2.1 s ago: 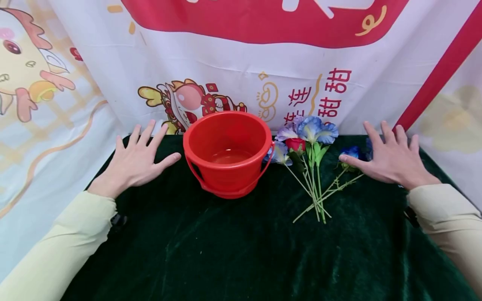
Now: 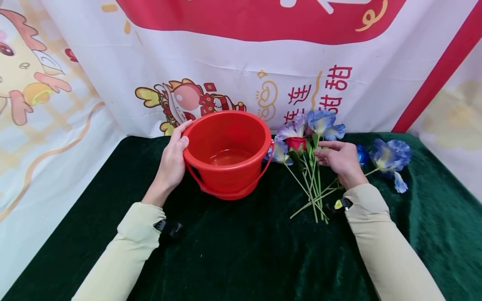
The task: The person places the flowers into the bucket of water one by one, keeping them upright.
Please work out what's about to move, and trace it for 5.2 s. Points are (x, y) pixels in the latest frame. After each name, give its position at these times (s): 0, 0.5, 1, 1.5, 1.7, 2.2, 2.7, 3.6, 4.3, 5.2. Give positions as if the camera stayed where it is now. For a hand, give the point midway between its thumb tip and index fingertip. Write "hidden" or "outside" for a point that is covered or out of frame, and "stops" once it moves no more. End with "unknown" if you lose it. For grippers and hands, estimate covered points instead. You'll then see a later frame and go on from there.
blue iris flower: (322, 130) (331, 115) (323, 111) (315, 99) (310, 88) (273, 72) (221, 89) (219, 109) stops
right hand: (312, 146) (321, 133) (314, 128) (301, 112) (293, 102) (258, 97) (228, 121) (231, 128) (244, 114) (283, 153)

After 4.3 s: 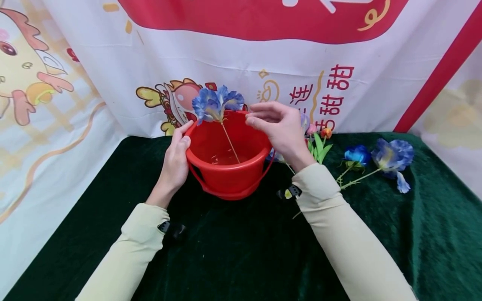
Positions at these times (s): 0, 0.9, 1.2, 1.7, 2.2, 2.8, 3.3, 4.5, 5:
blue iris flower: (281, 155) (281, 155) (281, 155) (281, 155) (282, 133) (286, 116) (290, 108) (306, 93) (294, 91)
right hand: (246, 114) (284, 153) (286, 162) (288, 167) (284, 150) (284, 133) (287, 124) (288, 111) (277, 112)

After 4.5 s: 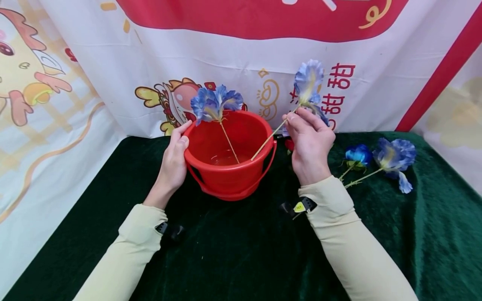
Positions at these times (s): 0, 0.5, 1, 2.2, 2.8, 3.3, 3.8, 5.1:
blue iris flower: (307, 92) (294, 90) (264, 95) (231, 101) stops
purple iris flower: (299, 127) (299, 127) (299, 127) (299, 127) (299, 127) (299, 127) (299, 128) (310, 105)
right hand: (287, 111) (277, 112) (260, 115) (232, 120) (288, 110) (304, 140) (302, 155) (302, 127)

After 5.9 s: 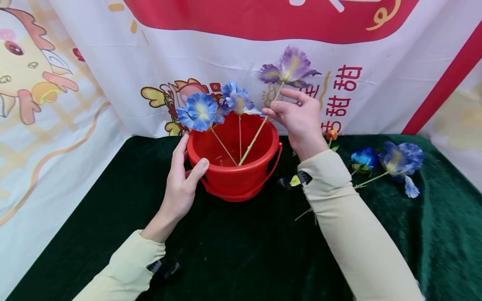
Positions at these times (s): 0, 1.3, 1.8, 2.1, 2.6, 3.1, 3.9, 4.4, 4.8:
purple iris flower: (287, 75) (244, 85) (251, 84) stops
red rose: (301, 150) (301, 150) (301, 150) (301, 150) (301, 150) (300, 148) (317, 104) (325, 93) (306, 89)
right hand: (272, 97) (259, 109) (298, 130) (302, 149) (299, 165) (296, 159) (307, 114) (306, 104) (287, 106)

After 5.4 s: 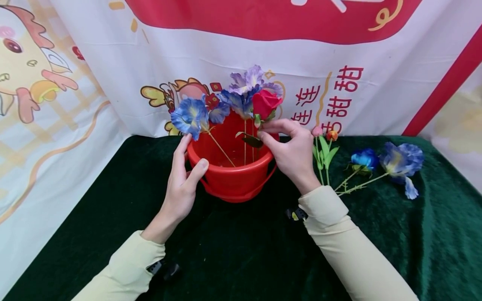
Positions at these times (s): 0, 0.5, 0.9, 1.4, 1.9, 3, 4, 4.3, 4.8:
orange-yellow tulip: (328, 154) (328, 154) (328, 154) (328, 154) (328, 154) (328, 154) (320, 138) (320, 127) (331, 116)
right hand: (257, 128) (262, 125) (291, 111) (322, 118) (326, 137) (323, 162) (317, 146) (315, 134) (322, 121)

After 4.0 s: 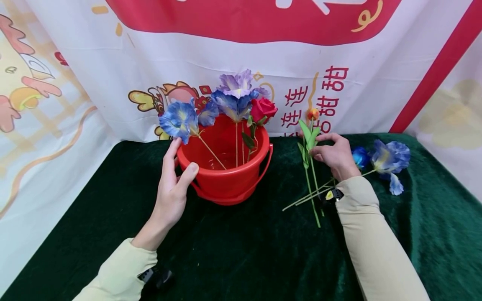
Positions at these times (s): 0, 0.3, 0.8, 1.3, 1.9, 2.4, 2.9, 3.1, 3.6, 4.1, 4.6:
orange-yellow tulip: (310, 138) (308, 127) (318, 116) (322, 110) (315, 95) (286, 104) (272, 110) (269, 110) (268, 119) (265, 125) (268, 124)
right hand: (307, 145) (305, 133) (310, 120) (317, 105) (306, 97) (276, 106) (260, 120) (260, 121) (264, 116) (272, 109) (307, 93)

